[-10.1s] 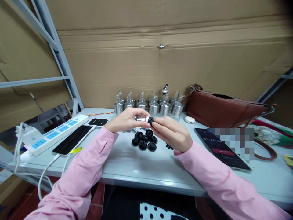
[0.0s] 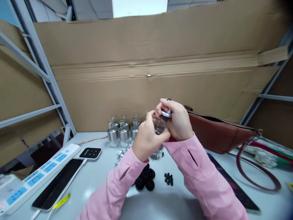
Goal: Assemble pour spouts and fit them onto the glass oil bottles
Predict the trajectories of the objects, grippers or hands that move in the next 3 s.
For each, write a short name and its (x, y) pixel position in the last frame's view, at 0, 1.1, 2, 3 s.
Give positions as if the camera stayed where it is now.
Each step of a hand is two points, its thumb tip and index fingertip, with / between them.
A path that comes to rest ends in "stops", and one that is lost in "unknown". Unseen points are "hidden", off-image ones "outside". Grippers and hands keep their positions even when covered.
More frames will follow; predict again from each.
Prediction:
silver pour spout with black stopper: (167, 111) (152, 123) (161, 125) (166, 117)
glass oil bottle with steel sleeve: (158, 139) (146, 164) (154, 146) (157, 125)
left hand: (167, 130)/(162, 116) (153, 151)/(155, 154) (165, 131)/(162, 136) (113, 117)/(115, 118)
right hand: (159, 100)/(167, 112) (152, 98)/(154, 122) (150, 130)/(153, 127) (160, 120)/(161, 121)

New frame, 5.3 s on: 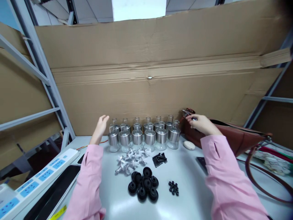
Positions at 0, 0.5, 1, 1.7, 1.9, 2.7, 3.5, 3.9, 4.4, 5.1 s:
silver pour spout with black stopper: (189, 114) (157, 148) (149, 155) (147, 157) (147, 157) (150, 165) (144, 159) (148, 159) (150, 160) (152, 160)
black spout flap lid: hidden hidden hidden hidden hidden (163, 148) (166, 156) hidden hidden hidden
left hand: (109, 117)/(108, 116) (159, 161)/(158, 148) (151, 162)/(150, 156) (150, 162)/(148, 162) (150, 163)/(148, 164) (151, 164)/(148, 167) (153, 162)/(146, 159) (153, 164)/(148, 159) (155, 163)/(148, 161) (154, 162)/(155, 164)
right hand: (191, 121)/(186, 117) (155, 146)/(156, 145) (152, 159)/(152, 148) (150, 160)/(147, 149) (150, 161)/(147, 149) (167, 143)/(163, 148) (166, 157)/(165, 158) (158, 158)/(156, 156) (156, 163)/(151, 159) (155, 157)/(158, 160)

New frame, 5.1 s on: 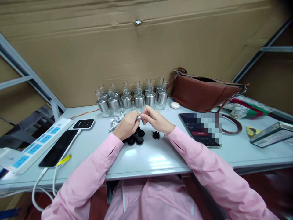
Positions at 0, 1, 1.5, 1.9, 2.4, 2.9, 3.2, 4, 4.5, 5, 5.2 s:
small black spout cap: hidden hidden hidden (145, 122) (153, 129) hidden hidden hidden hidden hidden hidden
left hand: (140, 119)/(142, 120) (141, 120)/(143, 119) (140, 119)/(140, 119) (143, 120)/(140, 118) (142, 119)/(139, 116) (147, 127)/(138, 112) (146, 126)/(141, 114) (144, 120)/(139, 116) (141, 118)/(142, 110) stops
right hand: (140, 114)/(143, 117) (143, 119)/(142, 122) (138, 119)/(141, 119) (148, 123)/(147, 126) (153, 129)/(154, 131) (141, 117)/(139, 120) (140, 116)/(140, 119) (139, 120)/(137, 117) (142, 115)/(146, 110) (143, 117)/(145, 111) (143, 117)/(144, 113)

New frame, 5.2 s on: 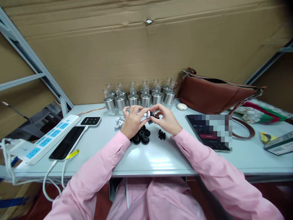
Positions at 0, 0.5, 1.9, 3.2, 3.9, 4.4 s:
silver pour spout with black stopper: (149, 114) (149, 117) (147, 115) (175, 101) (149, 117) (149, 117)
left hand: (148, 118)/(148, 110) (153, 121)/(149, 112) (144, 106)/(149, 122) (135, 103)/(132, 113) (150, 115)/(148, 118) (152, 116)/(150, 125)
right hand: (150, 117)/(151, 112) (151, 117)/(151, 116) (149, 118)/(144, 111) (174, 99)/(169, 110) (149, 118)/(145, 114) (150, 120)/(150, 116)

